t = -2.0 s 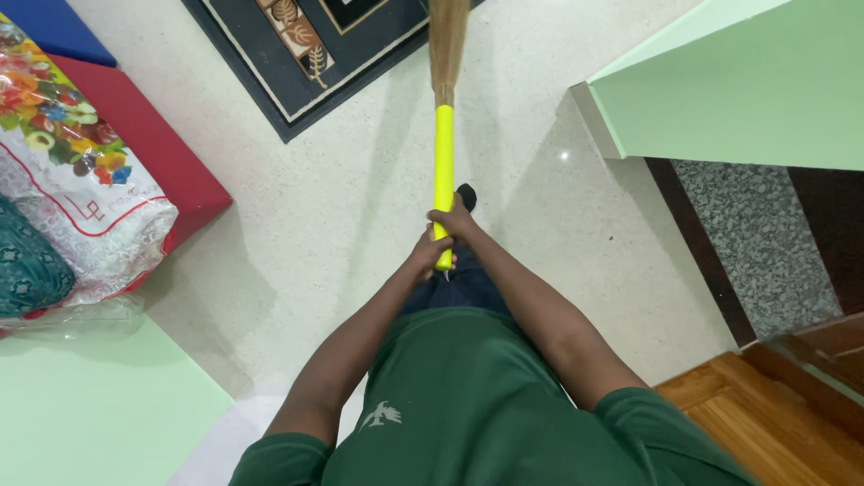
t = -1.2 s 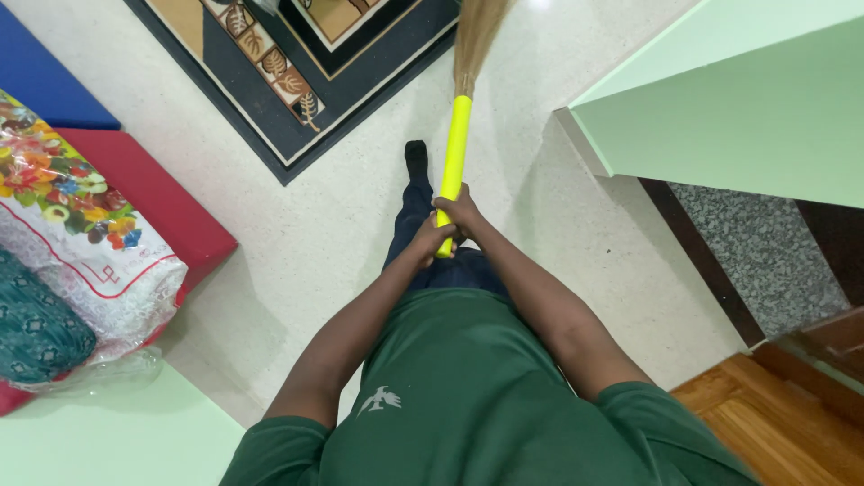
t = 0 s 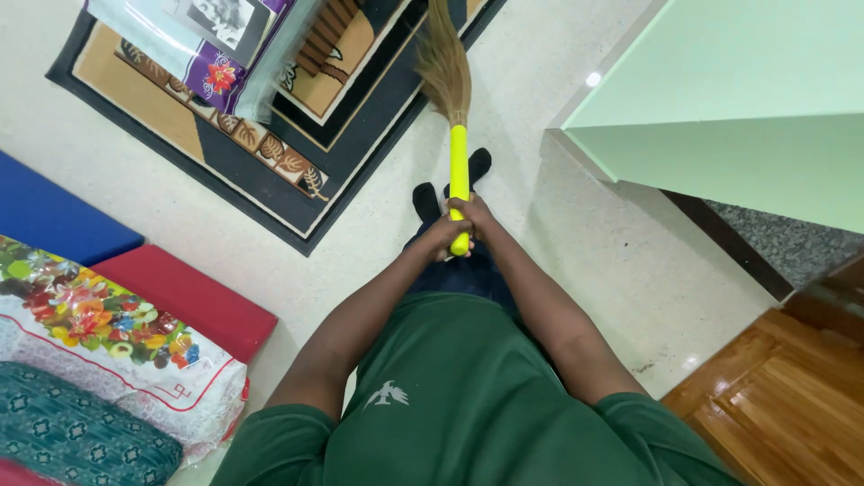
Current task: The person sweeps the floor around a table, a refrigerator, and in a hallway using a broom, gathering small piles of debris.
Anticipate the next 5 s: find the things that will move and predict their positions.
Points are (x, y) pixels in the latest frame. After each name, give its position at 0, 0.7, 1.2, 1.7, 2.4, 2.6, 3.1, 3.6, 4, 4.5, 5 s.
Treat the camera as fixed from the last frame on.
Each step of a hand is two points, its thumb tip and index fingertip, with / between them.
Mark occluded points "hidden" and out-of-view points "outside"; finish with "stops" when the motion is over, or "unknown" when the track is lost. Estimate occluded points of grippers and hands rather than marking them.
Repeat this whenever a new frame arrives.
grass broom with yellow handle: (459, 132) (540, 90) (581, 32) outside outside outside outside outside outside outside outside
left hand: (473, 225)/(474, 223) (494, 162)/(490, 169) (529, 132)/(523, 132) (541, 78)/(534, 83) outside outside outside outside outside outside outside
right hand: (449, 202)/(452, 203) (481, 139)/(481, 145) (517, 99)/(517, 106) (523, 51)/(519, 63) outside outside outside outside outside outside outside

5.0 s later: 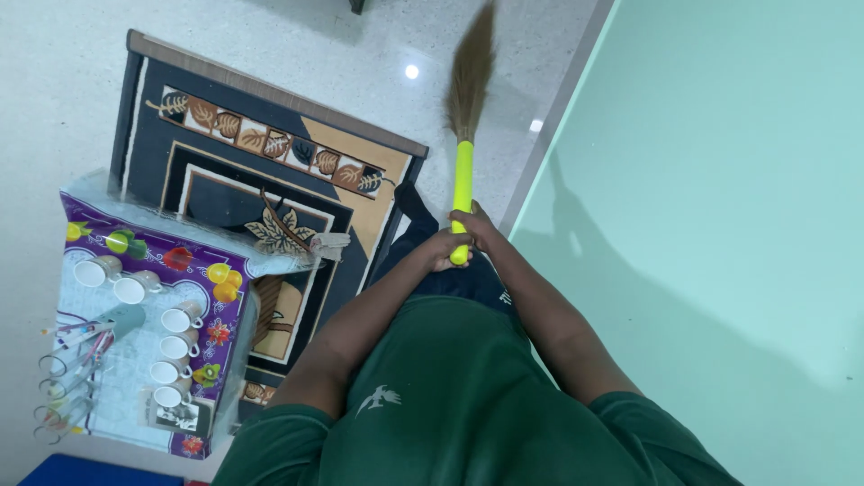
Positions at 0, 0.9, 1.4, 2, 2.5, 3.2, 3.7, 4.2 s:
grass broom with yellow handle: (466, 147) (493, 66) (492, 39) (380, 83) (344, 109) (272, 144) (196, 55) (114, 40)
left hand: (473, 241)/(472, 239) (521, 164)/(522, 166) (521, 137)/(520, 141) (481, 136)/(475, 138) (412, 156)/(414, 157) (329, 175)/(335, 177) (287, 120)/(293, 125) (198, 74)/(210, 80)
right hand: (449, 217)/(458, 209) (490, 148)/(498, 134) (490, 125)/(501, 107) (438, 146)/(433, 126) (380, 163)/(387, 152) (310, 188)/(322, 179) (260, 124)/(268, 108) (176, 91)/(190, 86)

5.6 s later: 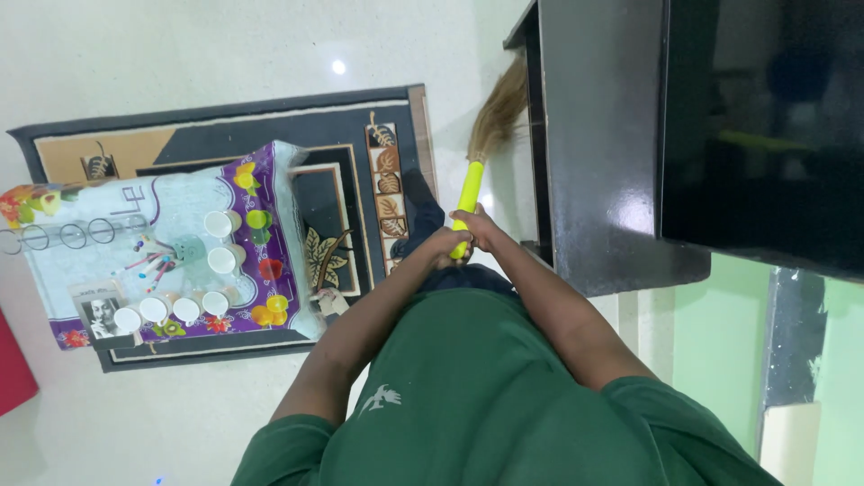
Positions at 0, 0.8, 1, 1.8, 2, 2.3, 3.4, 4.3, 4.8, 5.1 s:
grass broom with yellow handle: (475, 167) (447, 88) (402, 83) (420, 74) (404, 53) outside outside outside outside outside
left hand: (472, 236)/(470, 241) (437, 176)/(438, 179) (423, 165)/(425, 168) (436, 145)/(436, 147) (434, 129)/(434, 129) (477, 65)/(475, 60) outside outside outside outside
right hand: (452, 214)/(464, 208) (421, 150)/(436, 145) (396, 146)/(408, 139) (409, 132)/(413, 139) (405, 118)/(411, 119) (445, 45)/(457, 32) outside outside outside outside

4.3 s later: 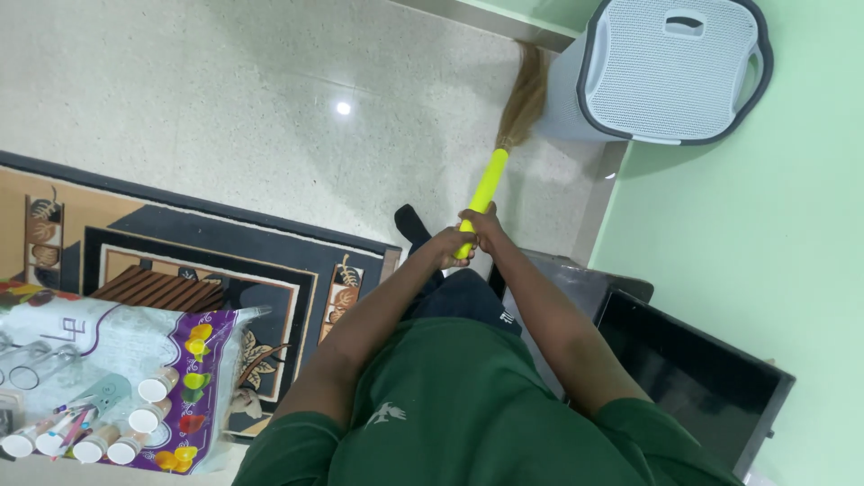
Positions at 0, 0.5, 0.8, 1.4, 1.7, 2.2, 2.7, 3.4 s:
grass broom with yellow handle: (499, 155) (401, 128) (418, 124) (365, 63) (402, 59) (346, 32) (325, 37) (291, 48)
left hand: (477, 239)/(475, 239) (458, 228)/(456, 223) (435, 213)/(436, 214) (457, 146)/(444, 142) (453, 129)/(452, 131) (453, 91)/(444, 91) (397, 75)/(396, 80) (360, 63)/(363, 69)
right hand: (461, 213)/(478, 204) (423, 211)/(429, 184) (411, 199)/(425, 181) (418, 142)/(416, 119) (424, 130)/(430, 115) (411, 97)/(405, 78) (369, 89)/(372, 80) (347, 93)/(354, 92)

